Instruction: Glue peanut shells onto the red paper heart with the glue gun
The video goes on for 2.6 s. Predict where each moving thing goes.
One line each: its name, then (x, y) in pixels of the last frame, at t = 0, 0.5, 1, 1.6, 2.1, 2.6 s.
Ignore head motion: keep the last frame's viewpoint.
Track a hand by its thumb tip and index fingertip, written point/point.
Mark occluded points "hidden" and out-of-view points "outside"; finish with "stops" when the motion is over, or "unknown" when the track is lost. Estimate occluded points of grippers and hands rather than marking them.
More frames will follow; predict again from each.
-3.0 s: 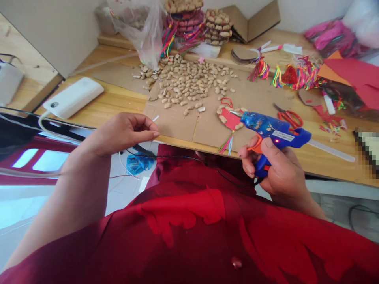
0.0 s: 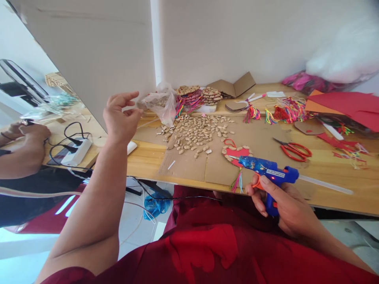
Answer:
blue hot glue gun: (269, 171) (272, 172) (226, 139) (197, 137) (193, 144) (217, 150)
left hand: (140, 109)/(136, 93) (152, 129)/(152, 123) (179, 140)/(175, 132) (168, 154)/(163, 156) (175, 161)/(173, 159) (165, 155)/(166, 155)
right hand: (257, 174)/(253, 183) (261, 176)/(258, 182) (206, 150)/(213, 145) (178, 156)/(186, 150) (177, 158)/(184, 154) (202, 161)/(206, 161)

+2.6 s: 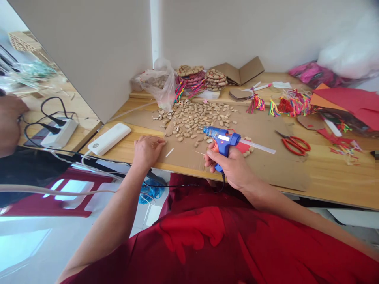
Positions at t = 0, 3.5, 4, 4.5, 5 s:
blue hot glue gun: (223, 140) (259, 158) (257, 156) (257, 156) (250, 158)
left hand: (163, 143)/(164, 142) (172, 178)/(170, 177) (182, 192)/(182, 195) (232, 173)/(233, 174) (218, 171)/(218, 174)
right hand: (206, 150)/(209, 150) (241, 165)/(246, 166) (242, 161)/(246, 166) (242, 164)/(238, 169) (237, 166)/(234, 169)

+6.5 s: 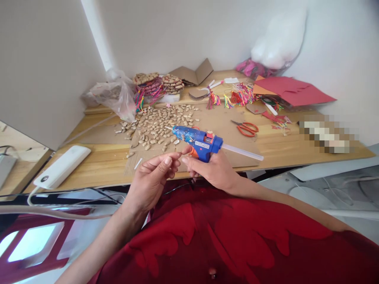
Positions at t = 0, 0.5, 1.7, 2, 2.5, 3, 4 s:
blue hot glue gun: (198, 141) (194, 140) (184, 150) (182, 151) (183, 147) (183, 146) (182, 151)
left hand: (174, 160)/(177, 159) (175, 161)/(178, 163) (175, 162)/(170, 157) (172, 163)/(168, 154) (172, 162)/(163, 153) (172, 163)/(165, 155) (173, 167)/(164, 156)
right hand: (183, 157)/(184, 155) (180, 154)/(181, 155) (176, 164)/(179, 168) (175, 164)/(178, 167) (174, 163)/(176, 165) (174, 163)/(175, 165) (172, 169)/(177, 173)

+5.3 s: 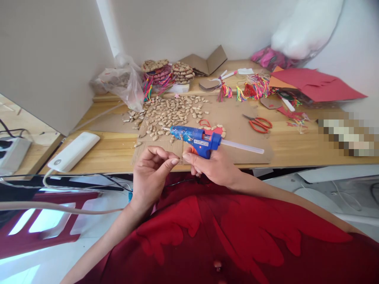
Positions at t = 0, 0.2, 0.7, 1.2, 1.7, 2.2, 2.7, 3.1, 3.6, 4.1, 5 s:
blue hot glue gun: (197, 139) (196, 143) (195, 143) (191, 141) (191, 144) (198, 139) (196, 141) (232, 113) (243, 117) (239, 121) (236, 121)
left hand: (179, 159)/(166, 158) (179, 157)/(167, 158) (182, 160)/(174, 158) (179, 156)/(173, 159) (182, 156)/(174, 157) (181, 157)/(180, 159) (180, 159)/(184, 157) (108, 126)/(106, 129) (151, 134)/(155, 130) (166, 134)/(166, 136) (164, 135)/(164, 136)
right hand: (184, 154)/(187, 159) (180, 159)/(180, 159) (181, 157)/(183, 163) (181, 156)/(182, 160) (182, 156)/(184, 158) (182, 152)/(189, 160) (184, 158)/(195, 167) (223, 114)/(225, 130) (239, 116)/(237, 130) (233, 128)/(231, 131) (232, 129)/(231, 131)

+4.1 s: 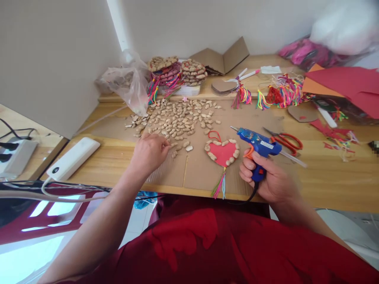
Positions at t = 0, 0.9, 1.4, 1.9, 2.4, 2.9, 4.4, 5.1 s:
blue hot glue gun: (260, 145) (254, 143) (256, 144) (255, 143) (254, 144) (254, 144) (259, 145) (276, 126)
peanut shell: hidden hidden hidden (170, 153) (169, 151) (171, 157) (185, 176) hidden
left hand: (169, 146)/(168, 148) (165, 149)/(166, 148) (170, 147)/(174, 141) (173, 152)/(172, 150) (165, 152)/(170, 146) (169, 154)/(173, 151) (186, 179)/(186, 173) (208, 170)/(205, 170)
right hand: (250, 153)/(247, 155) (248, 153)/(247, 154) (246, 154)/(246, 154) (244, 154)/(247, 156) (245, 154)/(244, 154) (245, 154)/(246, 156) (248, 154)/(246, 154) (259, 134)/(256, 140)

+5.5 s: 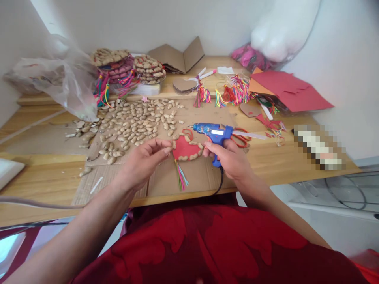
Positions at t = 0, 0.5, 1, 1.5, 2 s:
blue hot glue gun: (214, 133) (230, 138) (224, 141) stops
red paper heart with shell border and tassel: (187, 148) (191, 164) stops
left hand: (174, 149)/(172, 148) (179, 152)/(178, 152) (188, 165)/(188, 165) (186, 162)/(198, 157) (186, 162)/(198, 151)
right hand: (206, 142)/(206, 152) (219, 144)/(218, 151) (214, 147)/(215, 157) stops

